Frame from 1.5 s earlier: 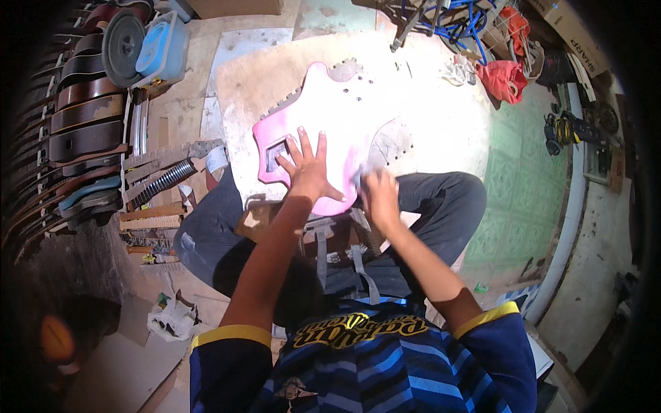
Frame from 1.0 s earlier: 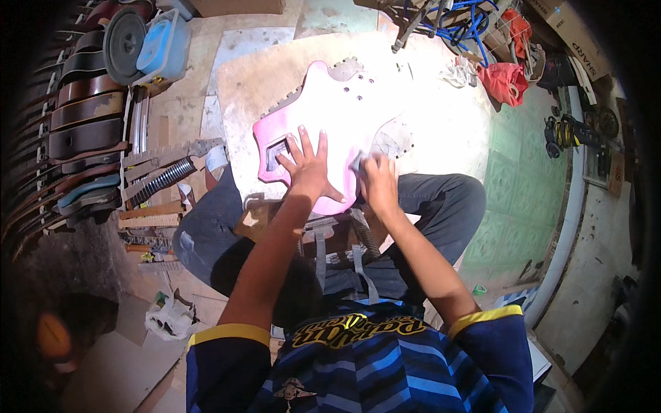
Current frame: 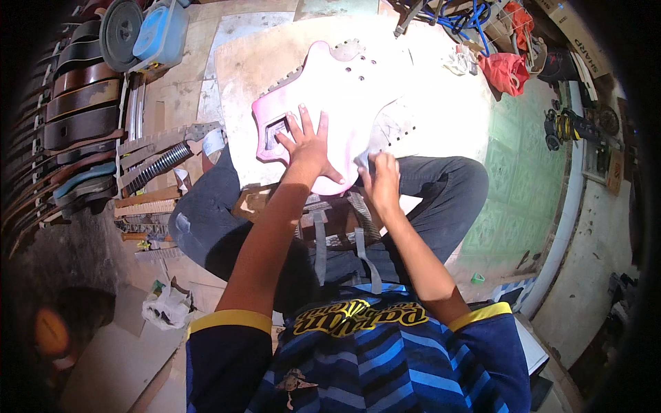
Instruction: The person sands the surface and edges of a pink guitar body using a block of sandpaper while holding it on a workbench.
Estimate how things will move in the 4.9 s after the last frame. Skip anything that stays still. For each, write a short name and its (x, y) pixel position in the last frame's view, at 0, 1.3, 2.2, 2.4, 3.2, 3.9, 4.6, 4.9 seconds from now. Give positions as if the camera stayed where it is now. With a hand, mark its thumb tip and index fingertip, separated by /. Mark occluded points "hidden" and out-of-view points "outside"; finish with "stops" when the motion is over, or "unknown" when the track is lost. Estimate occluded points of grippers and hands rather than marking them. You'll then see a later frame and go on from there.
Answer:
grey sandpaper block: (365, 161) (357, 143) (353, 139) (353, 173) (374, 111) (377, 118) (365, 138) (364, 138)
right hand: (363, 177)/(369, 165) (359, 164)/(363, 150) (354, 159)/(358, 146) (354, 177)/(358, 164) (374, 131)/(379, 121) (375, 132)/(382, 121) (371, 141)/(379, 130) (371, 140)/(380, 129)

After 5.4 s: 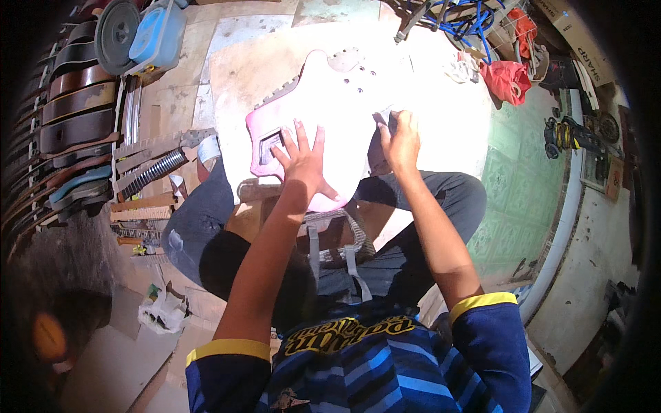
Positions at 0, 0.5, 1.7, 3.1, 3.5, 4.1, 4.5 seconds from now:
grey sandpaper block: (384, 116) (358, 141) (348, 190) (391, 171) (390, 170) (385, 174) (384, 173)
right hand: (375, 134)/(385, 127) (360, 148)/(369, 138) (355, 194)/(356, 182) (388, 173)/(397, 164) (388, 170)/(396, 160) (384, 171)/(393, 162) (380, 172)/(391, 162)

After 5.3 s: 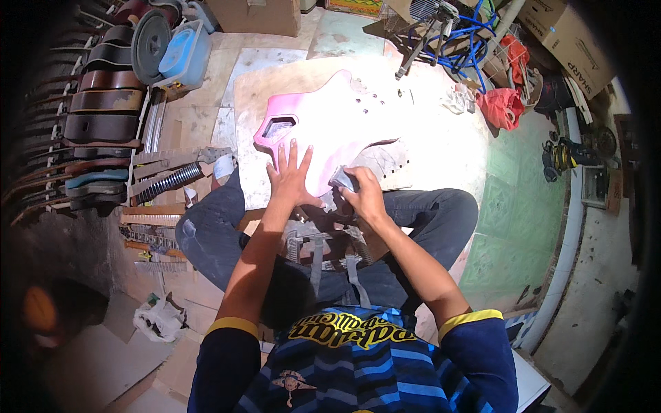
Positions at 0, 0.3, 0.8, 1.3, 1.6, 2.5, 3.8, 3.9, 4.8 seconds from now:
grey sandpaper block: (343, 180) (334, 183) (335, 183) (342, 167) (344, 160) (338, 191) (351, 168) (344, 181) (338, 181)
right hand: (345, 188)/(349, 169) (341, 192)/(337, 177) (343, 188)/(340, 174) (345, 185)/(342, 170) (343, 189)/(339, 174) (340, 199)/(341, 184) (342, 195)/(345, 179) (341, 198)/(342, 182) (340, 188)/(343, 175)

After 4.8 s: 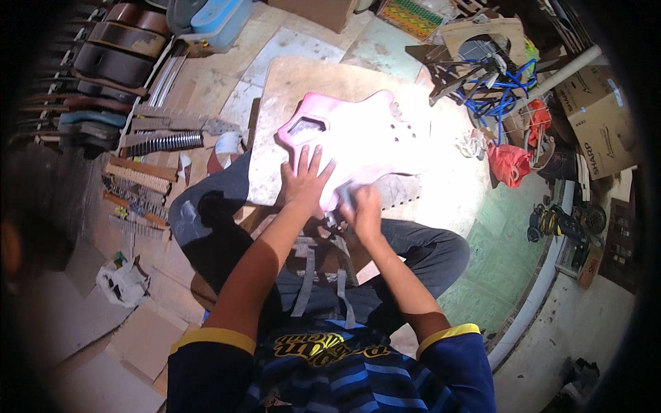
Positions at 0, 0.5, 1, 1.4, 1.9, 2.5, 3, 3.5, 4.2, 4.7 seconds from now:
grey sandpaper block: (347, 196) (383, 177) (389, 169) (346, 197) (373, 173) (366, 175) (376, 174) (336, 207) (443, 196) (444, 196)
right hand: (347, 203)/(354, 192) (371, 181)/(383, 174) (383, 174)/(396, 168) (345, 205)/(351, 195) (363, 185)/(374, 178) (353, 192)/(363, 180) (370, 184)/(381, 171) (341, 214)/(344, 202) (438, 192)/(452, 190) (442, 190)/(454, 188)

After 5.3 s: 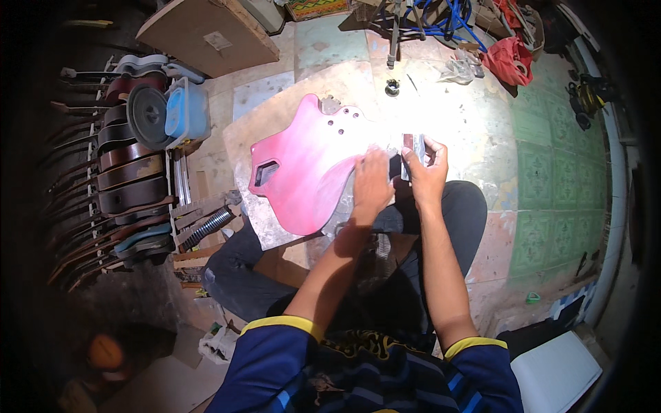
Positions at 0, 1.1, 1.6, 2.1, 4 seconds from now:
grey sandpaper block: (413, 153) (398, 154) (387, 174) (357, 225) (339, 214)
left hand: (395, 180)/(379, 149) (350, 245)/(318, 219) (350, 236)/(321, 215) (347, 228)/(337, 213) unknown
right hand: (404, 149)/(422, 139) (387, 152)/(403, 140) (395, 162)/(382, 160) (358, 217)/(353, 207) (349, 224)/(341, 210)

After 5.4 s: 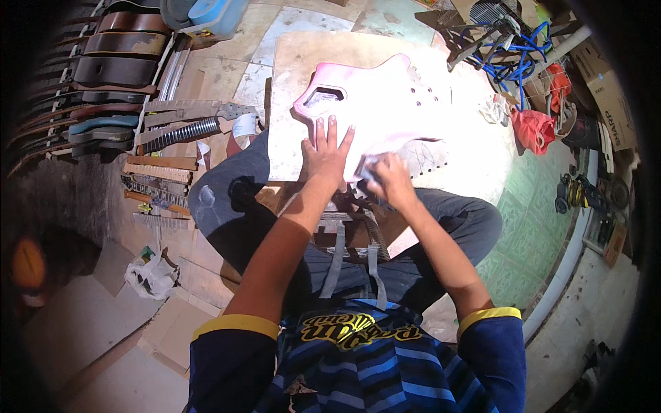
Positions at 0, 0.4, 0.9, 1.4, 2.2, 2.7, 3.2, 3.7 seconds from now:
pink guitar body: hidden (364, 111) (363, 107) (366, 112) (366, 112) (359, 115) (381, 135) (379, 133)
grey sandpaper block: (369, 167) (379, 148) (372, 154) (420, 175) (459, 170) (454, 169) (451, 125) (403, 144)
right hand: (372, 180)/(374, 162) (375, 165)/(380, 148) (371, 169)/(374, 151) (412, 181)/(424, 166) (457, 164)/(467, 161) (455, 165)/(458, 163) (441, 133)/(454, 122) (398, 157)/(407, 144)

